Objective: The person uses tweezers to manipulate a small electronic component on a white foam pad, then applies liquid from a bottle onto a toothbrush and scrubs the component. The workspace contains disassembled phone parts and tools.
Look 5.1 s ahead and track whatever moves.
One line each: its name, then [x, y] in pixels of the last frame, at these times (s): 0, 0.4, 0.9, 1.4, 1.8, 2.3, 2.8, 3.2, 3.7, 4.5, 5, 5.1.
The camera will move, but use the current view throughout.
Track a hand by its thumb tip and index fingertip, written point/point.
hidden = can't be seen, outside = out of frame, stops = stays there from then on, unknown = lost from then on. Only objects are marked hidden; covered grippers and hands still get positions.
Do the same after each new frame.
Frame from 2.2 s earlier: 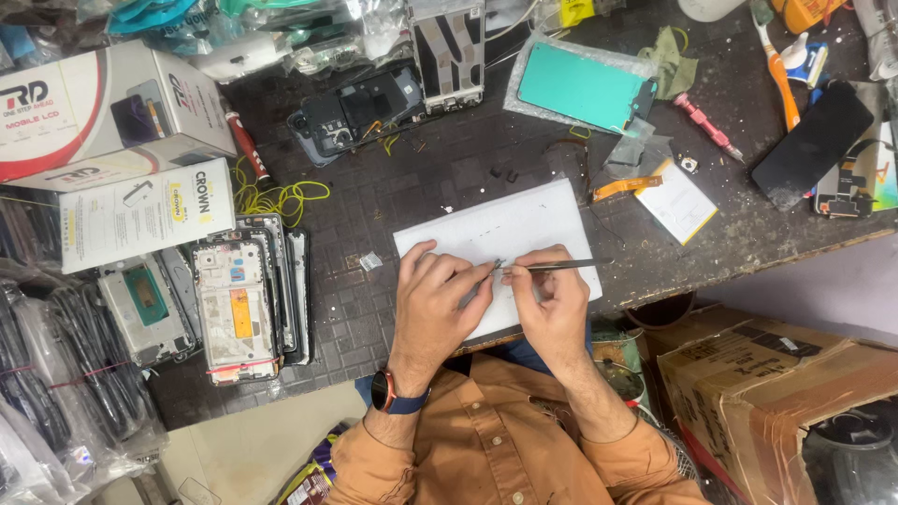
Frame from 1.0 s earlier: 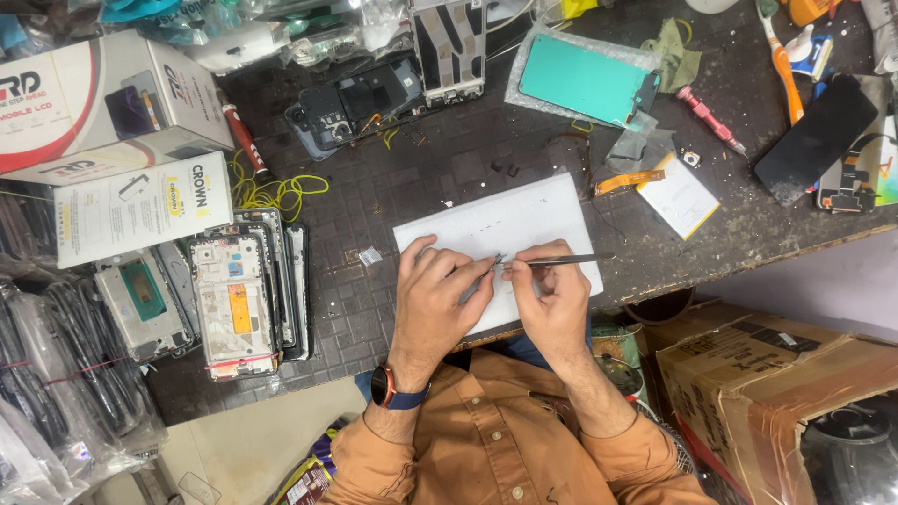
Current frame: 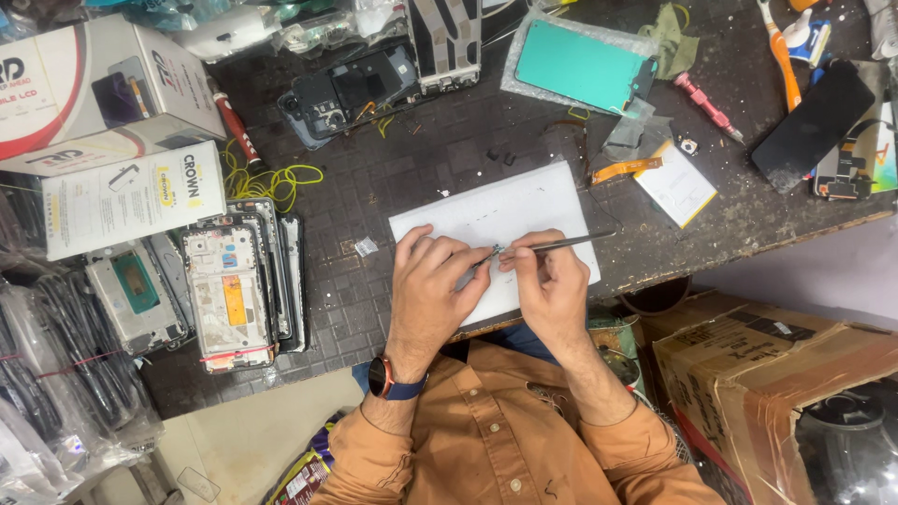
metal tweezers: [557, 244] [552, 249] [507, 308] [560, 235] [586, 248] [552, 252] [514, 294] [545, 252] [543, 278] [643, 280] [614, 269] [622, 274]
small circuit board: [490, 255] [490, 256] [491, 258] [495, 260] [488, 263] [487, 263] [490, 263] [489, 260] [483, 263] [483, 259] [515, 266] [525, 270]
left hand: [486, 264]/[486, 253] [489, 262]/[485, 253] [491, 266]/[485, 254] [498, 265]/[485, 262] [495, 260]/[478, 268] [493, 263]/[480, 269] [494, 267]/[482, 268] [494, 262]/[478, 271] [494, 261]/[474, 272] [488, 258]/[475, 264] [510, 272]/[502, 260] [520, 281]/[515, 262]
right hand: [521, 247]/[518, 245] [515, 251]/[514, 247] [491, 264]/[490, 262] [542, 241]/[529, 240] [563, 240]/[549, 235] [518, 238]/[513, 238] [493, 272]/[499, 263] [510, 249]/[513, 245] [518, 250]/[515, 248] [620, 290]/[611, 293] [565, 278]/[572, 266] [575, 280]/[583, 267]

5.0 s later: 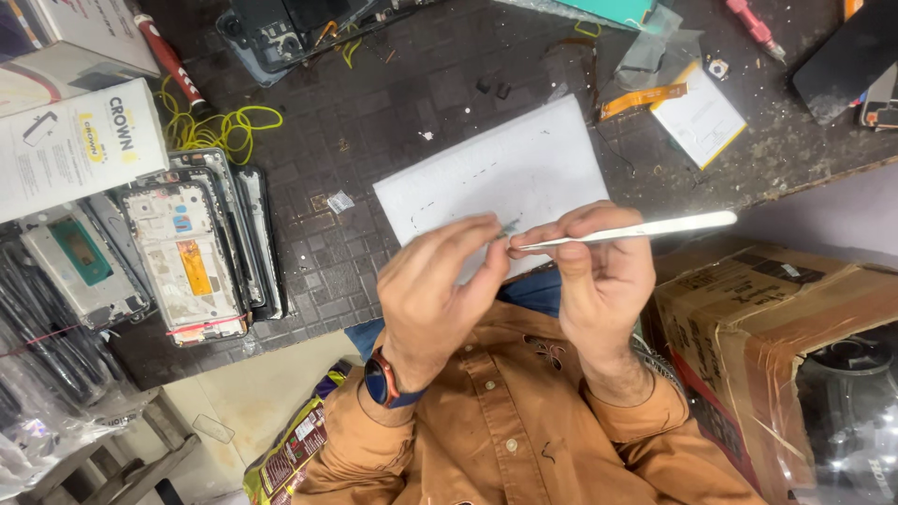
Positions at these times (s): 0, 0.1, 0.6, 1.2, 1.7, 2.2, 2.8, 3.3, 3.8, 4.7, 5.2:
metal tweezers: [624, 231] [634, 238] [650, 294] [659, 349] [659, 376] [667, 392] [629, 430] [594, 441] [681, 399] [680, 408] [677, 406]
small circuit board: [507, 231] [518, 237] [525, 248] [517, 276] [514, 292] [524, 300] [527, 317] [537, 321] [513, 317] [521, 321] [524, 322]
left hand: [501, 238]/[491, 226] [513, 249]/[507, 229] [512, 265]/[514, 233] [507, 275]/[527, 266] [503, 283]/[533, 251] [513, 293]/[535, 263] [520, 312]/[534, 288] [529, 332]/[544, 312] [497, 310]/[522, 284] [507, 316]/[529, 288] [511, 315]/[530, 288]
right hand: [566, 244]/[574, 228] [578, 247]/[588, 229] [568, 277]/[590, 262] [571, 313]/[602, 296] [566, 325]/[593, 321] [566, 335]/[588, 323] [533, 342]/[546, 335] [539, 336]/[556, 345] [593, 381]/[638, 355] [570, 352]/[591, 342] [572, 352]/[597, 339]

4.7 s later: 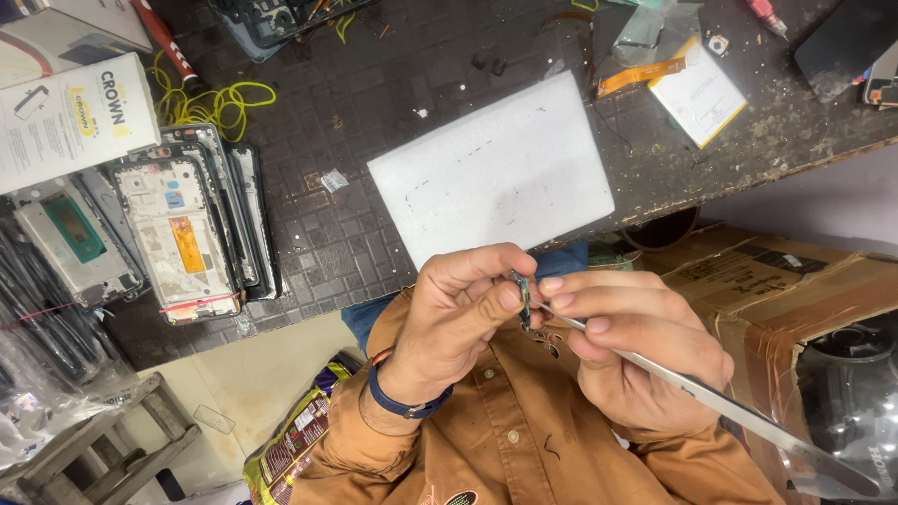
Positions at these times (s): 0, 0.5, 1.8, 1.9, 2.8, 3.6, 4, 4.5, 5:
metal tweezers: [688, 384] [685, 382] [602, 453] [603, 457] [666, 273] [598, 218] [629, 223] [655, 293] [629, 300]
small circuit board: [523, 299] [526, 299] [538, 325] [539, 328] [516, 306] [492, 263] [490, 253] [506, 248] [505, 243]
left hand: [509, 293]/[532, 265] [513, 292]/[533, 265] [523, 318]/[540, 298] [522, 321]/[540, 300] [501, 294]/[520, 277] [474, 254]/[492, 232] [474, 244]/[491, 218] [491, 245]/[511, 210] [493, 241]/[504, 206]
right hand: [574, 329]/[596, 318] [576, 328]/[602, 314] [539, 345]/[564, 371] [538, 352]/[565, 380] [585, 248]/[605, 238] [545, 197]/[548, 184] [561, 210]/[570, 200] [558, 264]/[597, 251] [538, 260]/[565, 250]

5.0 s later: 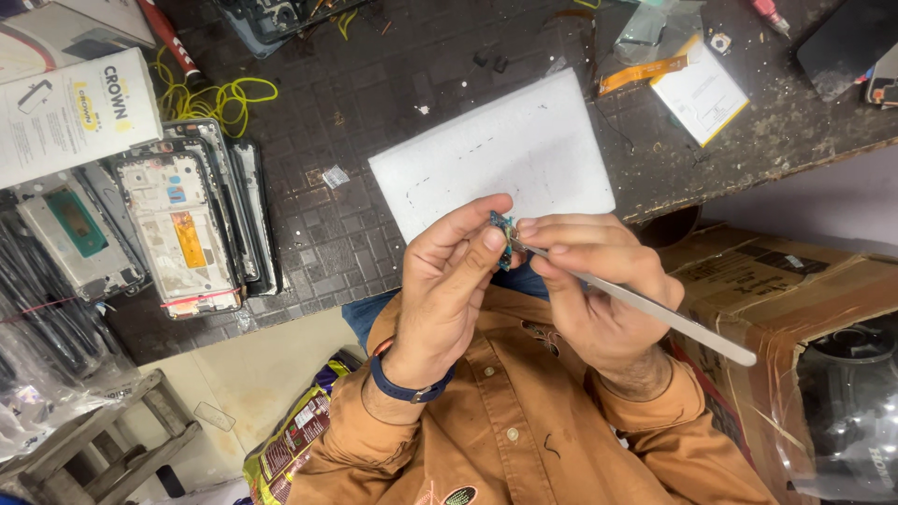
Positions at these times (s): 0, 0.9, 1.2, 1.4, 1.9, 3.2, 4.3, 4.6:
metal tweezers: [629, 297] [574, 399] [604, 383] [652, 298] [651, 341] [590, 434] [659, 371] [647, 366]
small circuit board: [505, 240] [519, 276] [484, 269] [489, 269] [501, 278] [509, 303] [509, 296] [508, 287]
left hand: [493, 239]/[505, 203] [507, 276]/[522, 245] [468, 258]/[485, 238] [469, 262]/[491, 236] [484, 273]/[504, 242] [496, 287]/[514, 272] [493, 283]/[508, 268] [492, 277]/[507, 262]
right hand: [537, 257]/[565, 247] [515, 290]/[530, 321] [509, 288]/[520, 290] [578, 285]/[580, 247] [572, 310]/[595, 291] [513, 320]/[541, 341] [562, 331]/[592, 319] [556, 315]/[574, 309]

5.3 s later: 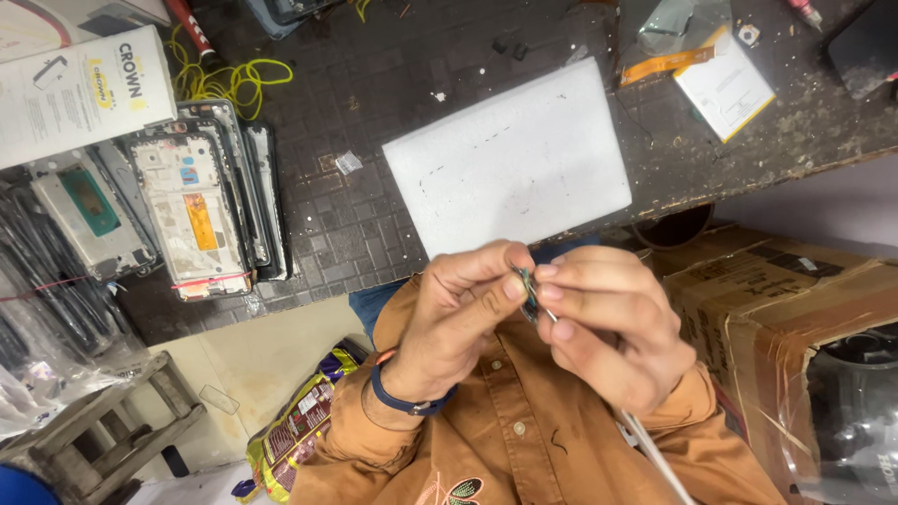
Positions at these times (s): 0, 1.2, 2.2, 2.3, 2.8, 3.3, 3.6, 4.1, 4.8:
metal tweezers: [626, 418] [674, 355] [677, 395] [675, 396] [633, 309] [568, 211] [715, 261] [662, 384] [657, 378]
small circuit board: [529, 295] [525, 299] [532, 300] [532, 298] [510, 257] [508, 255] [513, 271] [522, 275] [529, 270]
left hand: [517, 285]/[535, 270] [504, 286]/[521, 277] [517, 289]/[536, 282] [518, 286]/[534, 276] [504, 248]/[516, 242] [497, 244]/[511, 231] [499, 255]/[516, 245] [509, 263]/[528, 246] [522, 258]/[541, 246]
right hand: [532, 317]/[550, 323] [588, 325]/[618, 295] [571, 340]/[612, 325] [571, 340]/[612, 329] [530, 265]/[539, 260] [535, 279]/[528, 269] [590, 263]/[592, 241] [566, 328]/[601, 318] [553, 293]/[576, 295]

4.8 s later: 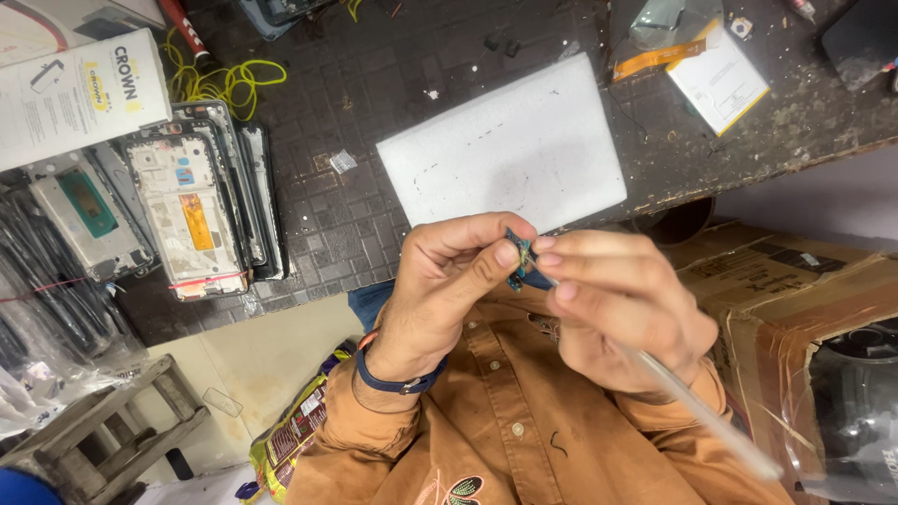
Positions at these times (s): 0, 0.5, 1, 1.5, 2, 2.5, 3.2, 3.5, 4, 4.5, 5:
metal tweezers: [648, 365] [674, 245] [700, 257] [671, 372] [669, 374] [632, 342] [706, 373] [653, 347] [665, 312] [601, 400] [609, 422]
small circuit board: [521, 260] [532, 264] [527, 275] [525, 282] [526, 273] [525, 258] [502, 244] [514, 250] [520, 249] [522, 278] [539, 295]
left hand: [513, 247]/[533, 235] [526, 256]/[538, 240] [519, 262]/[538, 251] [513, 267]/[528, 258] [515, 262]/[530, 250] [516, 245]/[531, 232] [485, 230]/[501, 233] [500, 240]/[530, 221] [505, 244]/[526, 227] [512, 267]/[526, 262] [524, 285]/[536, 277]
right hand: [544, 281]/[566, 282] [560, 268]/[568, 259] [614, 275]/[596, 269] [586, 320]/[607, 309] [570, 302]/[588, 291] [546, 274]/[564, 262] [598, 318]/[628, 304] [569, 298]/[590, 285] [558, 269]/[576, 261] [536, 305]/[556, 305] [540, 308]/[569, 330]

